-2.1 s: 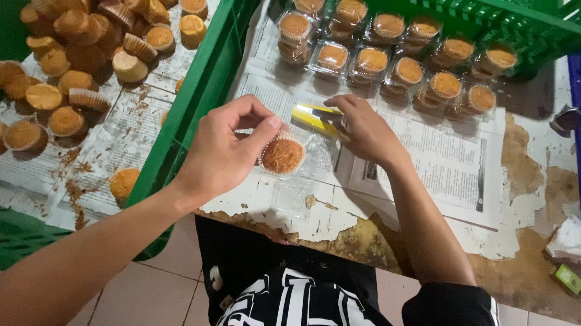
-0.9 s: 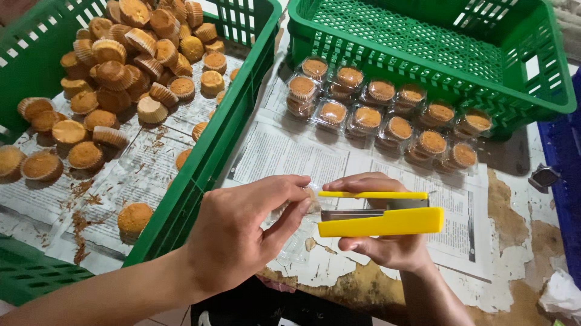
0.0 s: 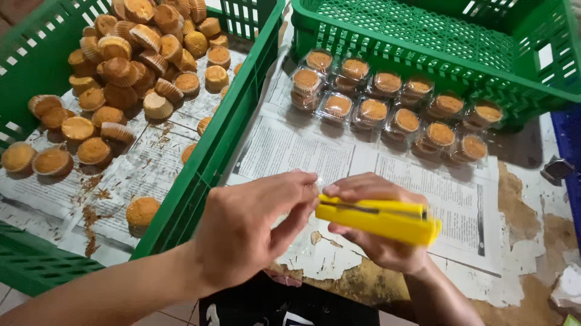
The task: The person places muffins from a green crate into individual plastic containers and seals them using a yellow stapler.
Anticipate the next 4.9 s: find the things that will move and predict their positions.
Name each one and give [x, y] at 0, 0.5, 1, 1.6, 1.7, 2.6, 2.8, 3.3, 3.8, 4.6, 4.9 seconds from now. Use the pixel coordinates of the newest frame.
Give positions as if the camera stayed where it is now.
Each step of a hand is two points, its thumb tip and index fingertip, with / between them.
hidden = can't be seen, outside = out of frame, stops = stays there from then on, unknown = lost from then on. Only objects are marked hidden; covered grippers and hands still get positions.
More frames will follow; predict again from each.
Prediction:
yellow stapler: [378, 218] [361, 169] [345, 180] stops
muffin in clear plastic container: [313, 195] [303, 214] [318, 204] [337, 220] [341, 227] [341, 230] [337, 225] [333, 220] [339, 209] [332, 193] [334, 199]
left hand: [315, 204]/[313, 200] [302, 186]/[301, 195] [322, 237]/[325, 230] [280, 202]/[287, 229] [279, 191]/[281, 219] [327, 240]/[330, 238] [327, 238]/[328, 236] [325, 234]/[325, 229] [331, 236]/[326, 232] [322, 219]/[318, 217] [328, 223]/[325, 223]
right hand: [333, 230]/[346, 197] [345, 196]/[353, 162] [365, 225]/[375, 215] [352, 234]/[360, 238] [351, 237]/[361, 238] [345, 241]/[348, 241] [344, 238]/[347, 242] [345, 232]/[340, 235] [347, 230]/[353, 230] [339, 218]/[353, 214] [345, 220]/[349, 218]

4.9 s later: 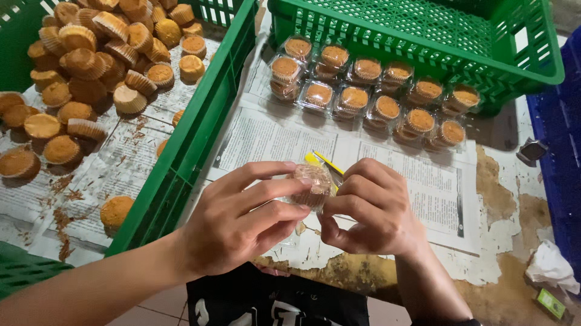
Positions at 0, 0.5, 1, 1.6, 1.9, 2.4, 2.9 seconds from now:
muffin in clear plastic container: [310, 187] [314, 193] [313, 196] [315, 197] [311, 192] [311, 201] [300, 190]
left hand: [304, 213]/[302, 212] [305, 227]/[307, 219] [308, 226]/[308, 218] [308, 231]/[306, 225] [310, 225]/[303, 217] [311, 239]/[310, 183] [290, 180]/[287, 173]
right hand: [323, 209]/[327, 206] [330, 212]/[329, 216] [320, 220]/[326, 213] [332, 216]/[328, 217] [323, 212]/[330, 217] [323, 219]/[324, 187] [299, 213]/[297, 186]

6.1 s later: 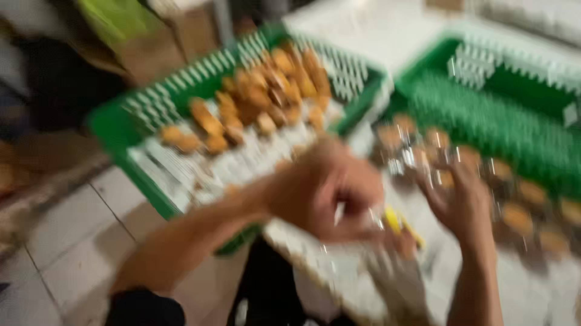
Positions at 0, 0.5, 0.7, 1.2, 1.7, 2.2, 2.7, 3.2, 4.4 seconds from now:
muffin in paper cup: hidden hidden hidden hidden hidden hidden hidden [390, 129] [412, 175]
clear plastic clamshell container: [371, 249] [371, 249] [372, 236] [371, 212] [331, 207] [228, 174] [283, 100] [344, 98] [403, 169]
left hand: [388, 240]/[336, 227] [352, 227]/[350, 218] [350, 218]/[347, 211] [364, 216]/[356, 218] [326, 215]/[315, 210] [268, 130]/[259, 137] [276, 105]/[268, 112] [325, 106]/[316, 111] [373, 166]/[376, 152]
right hand: [420, 177]/[436, 167] [389, 227]/[393, 218] [386, 226]/[387, 222] [389, 215]/[397, 220] [338, 118]/[338, 110] [313, 128]/[310, 114] [316, 105]/[315, 85] [383, 152]/[401, 112] [408, 196]/[422, 152]

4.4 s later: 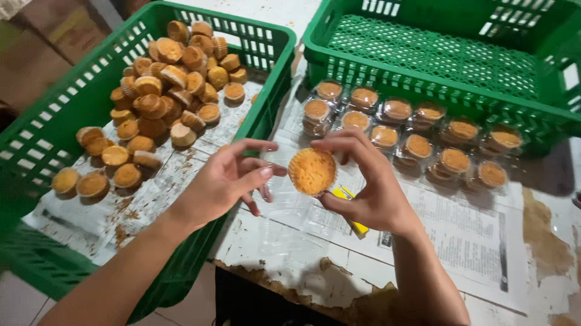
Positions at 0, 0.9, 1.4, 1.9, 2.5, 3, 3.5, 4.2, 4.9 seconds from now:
muffin in paper cup: [312, 171] [294, 183] [278, 159] [281, 173] [276, 180] [315, 221] [360, 222] [365, 240] [356, 224]
clear plastic clamshell container: [283, 186] [287, 207] [277, 195] [273, 174] [269, 182] [318, 221] [369, 228] [374, 241] [364, 227]
left hand: [269, 172]/[275, 148] [270, 179]/[288, 147] [255, 157]/[271, 132] [277, 188]/[277, 149] [283, 189]/[279, 160] [320, 236]/[320, 210] [362, 238]/[365, 206] [360, 233]/[365, 221] [353, 215]/[357, 213]
right hand: [316, 193]/[313, 144] [299, 208]/[300, 142] [292, 212]/[294, 148] [285, 193]/[296, 134] [290, 181]/[291, 158] [322, 237]/[332, 218] [369, 234]/[374, 220] [376, 232]/[379, 227] [366, 223]/[372, 220]

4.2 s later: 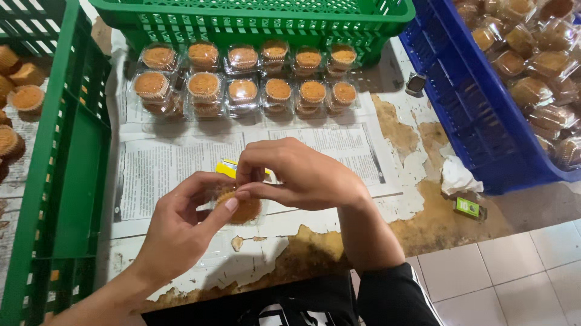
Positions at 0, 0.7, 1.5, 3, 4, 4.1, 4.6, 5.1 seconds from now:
yellow stapler: [238, 170] [238, 170] [238, 170] [281, 135] [255, 149] [254, 144] [255, 140] [258, 142]
muffin in paper cup: [239, 206] [224, 195] [209, 187] [209, 189] [195, 187] [194, 186] [190, 190] [188, 193]
clear plastic clamshell container: [239, 206] [224, 196] [210, 188] [211, 189] [196, 187] [195, 186] [191, 190] [189, 192]
left hand: [236, 201]/[238, 186] [219, 187]/[225, 182] [203, 175]/[199, 172] [202, 174]/[203, 166] [202, 181]/[202, 167] [201, 181]/[200, 167] [198, 181]/[194, 167] [195, 183]/[195, 174]
right hand: [238, 195]/[244, 187] [230, 190]/[238, 183] [216, 171]/[226, 167] [271, 178]/[250, 124] [240, 190]/[222, 140] [238, 186]/[222, 140] [244, 181]/[223, 133] [242, 182]/[218, 137]

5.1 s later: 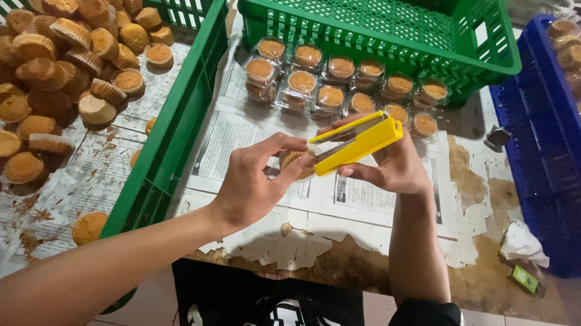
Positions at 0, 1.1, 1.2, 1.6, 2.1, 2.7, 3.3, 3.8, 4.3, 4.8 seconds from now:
yellow stapler: [357, 143] [345, 136] [354, 135] [339, 171] [330, 183] stops
muffin in paper cup: [296, 165] [287, 159] [290, 162] [288, 172] [330, 232] [362, 241] hidden hidden hidden hidden
clear plastic clamshell container: [297, 165] [288, 159] [291, 162] [288, 173] [330, 232] [363, 242] hidden hidden hidden hidden
small green staple box: [526, 280] [526, 280] [526, 280] [526, 280] [526, 280] [526, 280] [515, 281] [509, 283] [506, 276] [501, 280]
left hand: [306, 159]/[307, 151] [311, 169]/[305, 145] [310, 170]/[302, 141] [294, 158]/[290, 150] [336, 221]/[327, 213] [370, 237]/[387, 223] [522, 280]/[544, 276] [516, 291]/[532, 285] [519, 291]/[532, 292] [505, 286]/[516, 284]
right hand: [341, 171]/[336, 127] [328, 164]/[331, 133] [334, 158]/[342, 118] [334, 191]/[351, 174] [363, 219]/[368, 194] [571, 306]/outside [531, 305]/[551, 288] [541, 303]/[545, 303] [538, 306]/[543, 305] [537, 306]/[537, 301]

